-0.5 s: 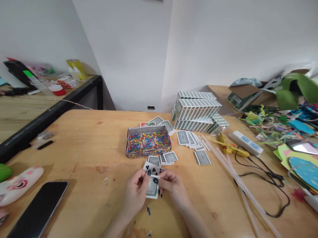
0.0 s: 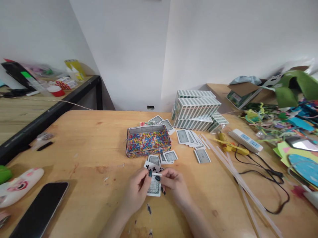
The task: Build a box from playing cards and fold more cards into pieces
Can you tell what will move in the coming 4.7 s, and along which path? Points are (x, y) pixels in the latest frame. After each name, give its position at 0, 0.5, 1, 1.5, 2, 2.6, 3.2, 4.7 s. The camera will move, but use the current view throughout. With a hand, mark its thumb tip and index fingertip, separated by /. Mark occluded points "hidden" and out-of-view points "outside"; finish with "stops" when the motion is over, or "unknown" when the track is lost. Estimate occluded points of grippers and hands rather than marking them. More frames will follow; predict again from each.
folded playing card with patterned back: (155, 185) (154, 186) (154, 185) (156, 181) (159, 178) (160, 174) (158, 176) (154, 187)
left hand: (151, 176)/(150, 184) (151, 177)/(146, 186) (152, 177)/(148, 187) (154, 176)/(150, 186) (155, 175)/(152, 184) (157, 176)/(153, 186) (152, 175)/(149, 186) (150, 177)/(150, 181)
right hand: (158, 177)/(160, 180) (158, 178)/(160, 181) (158, 178)/(160, 180) (161, 174)/(162, 176) (163, 173)/(165, 174) (166, 171)/(167, 171) (164, 173)/(165, 175) (158, 184)/(149, 185)

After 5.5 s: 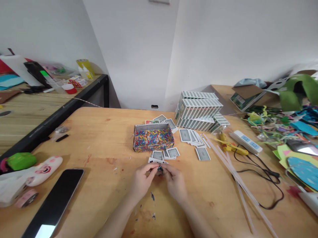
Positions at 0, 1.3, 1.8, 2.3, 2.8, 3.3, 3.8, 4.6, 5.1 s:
folded playing card with patterned back: (160, 170) (160, 170) (163, 171) (160, 164) (161, 166) (162, 169) (162, 167) (163, 170) (167, 173)
left hand: (157, 168)/(160, 167) (157, 165)/(157, 167) (158, 166)/(157, 174) (155, 166)/(157, 161) (154, 165)/(158, 159) (158, 167)/(160, 163) (158, 169)/(160, 163) (157, 167)/(158, 167) (161, 173)/(160, 180)
right hand: (163, 169)/(157, 167) (166, 165)/(166, 169) (168, 164)/(171, 170) (170, 163)/(166, 162) (167, 165)/(170, 154) (167, 163)/(165, 163) (167, 163)/(164, 162) (166, 163)/(164, 168) (168, 163)/(167, 169)

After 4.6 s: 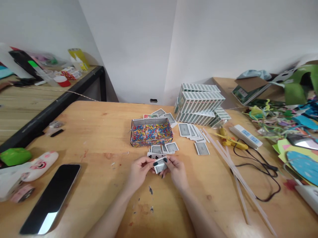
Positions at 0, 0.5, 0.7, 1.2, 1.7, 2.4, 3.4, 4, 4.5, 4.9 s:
folded playing card with patterned back: (160, 165) (164, 169) (160, 161) (159, 160) (152, 152) (151, 157) (149, 159) (152, 150) stops
eight of clubs playing card: (157, 156) (157, 156) (157, 156) (157, 156) (157, 156) (157, 156) (153, 171) (156, 171) (151, 170) (155, 166)
left hand: (155, 162)/(156, 163) (159, 168)/(157, 175) (154, 163)/(153, 170) (153, 163)/(151, 170) (146, 157)/(145, 165) (143, 154)/(139, 166) (150, 161)/(150, 155) (147, 157)/(149, 154) (149, 158)/(149, 154) (152, 164)/(155, 154)
right hand: (164, 159)/(162, 163) (166, 158)/(165, 164) (164, 162)/(162, 167) (160, 165)/(164, 175) (177, 151)/(177, 157) (181, 141)/(186, 135) (154, 176)/(158, 166) (157, 169)/(161, 176) (153, 169)/(151, 165) (159, 164)/(157, 157)

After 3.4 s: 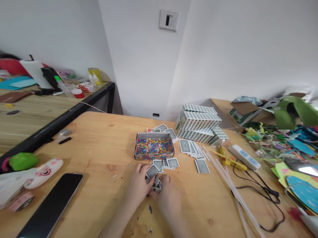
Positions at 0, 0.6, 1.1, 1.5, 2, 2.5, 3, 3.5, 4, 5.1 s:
folded playing card with patterned back: (152, 173) (157, 163) stops
eight of clubs playing card: (157, 184) (161, 184) (156, 182) (161, 179) (163, 177) (158, 175) (160, 175) (162, 177) (163, 176) (166, 175)
left hand: (152, 176)/(152, 169) (149, 171)/(152, 168) (151, 172)/(152, 168) (155, 178)/(158, 168) (165, 192)/(161, 167) (157, 175)/(155, 168) (158, 176)/(156, 171) (155, 176)/(154, 172) (157, 176)/(155, 172) (160, 179)/(159, 174)
right hand: (155, 192)/(160, 182) (159, 185)/(163, 193) (155, 183)/(153, 179) (161, 179)/(159, 172) (161, 183)/(160, 175) (162, 184)/(157, 179) (162, 178)/(160, 175) (164, 177)/(162, 175) (166, 175)/(163, 174) (169, 173)/(166, 173)

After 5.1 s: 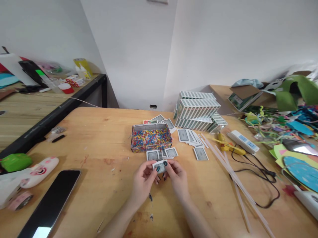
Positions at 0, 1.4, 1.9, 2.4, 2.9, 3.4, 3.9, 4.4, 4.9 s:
left hand: (158, 170)/(156, 164) (156, 167)/(155, 170) (159, 172)/(160, 176) (159, 172)/(159, 179) (159, 173)/(160, 180) (159, 174)/(160, 180) (156, 173)/(156, 180) (160, 178)/(158, 181) (158, 170)/(156, 174)
right hand: (166, 163)/(164, 163) (164, 165)/(160, 165) (164, 165)/(164, 169) (164, 165)/(164, 169) (164, 165)/(164, 169) (164, 166)/(166, 171) (165, 165)/(169, 166) (161, 170)/(163, 176) (168, 163)/(168, 171)

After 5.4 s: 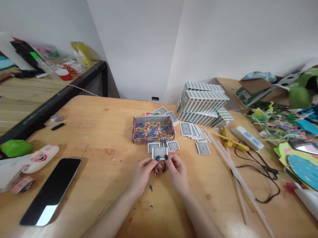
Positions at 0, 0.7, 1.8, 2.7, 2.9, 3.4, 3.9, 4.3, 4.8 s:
eight of clubs playing card: (160, 153) (162, 159) (161, 161) (161, 164) (161, 165) (163, 168) (163, 168) (164, 168) (158, 159)
left hand: (159, 160)/(161, 164) (158, 161)/(157, 168) (157, 160)/(156, 167) (157, 160)/(157, 160) (157, 160)/(157, 161) (159, 163)/(159, 165) (159, 163)/(159, 166) (160, 163)/(160, 166) (154, 157)/(153, 157)
right hand: (167, 158)/(166, 163) (166, 158)/(162, 158) (165, 161)/(166, 164) (164, 161)/(168, 165) (164, 162)/(168, 166) (166, 159)/(166, 170) (165, 159)/(164, 169) (166, 160)/(164, 170) (163, 158)/(161, 163)

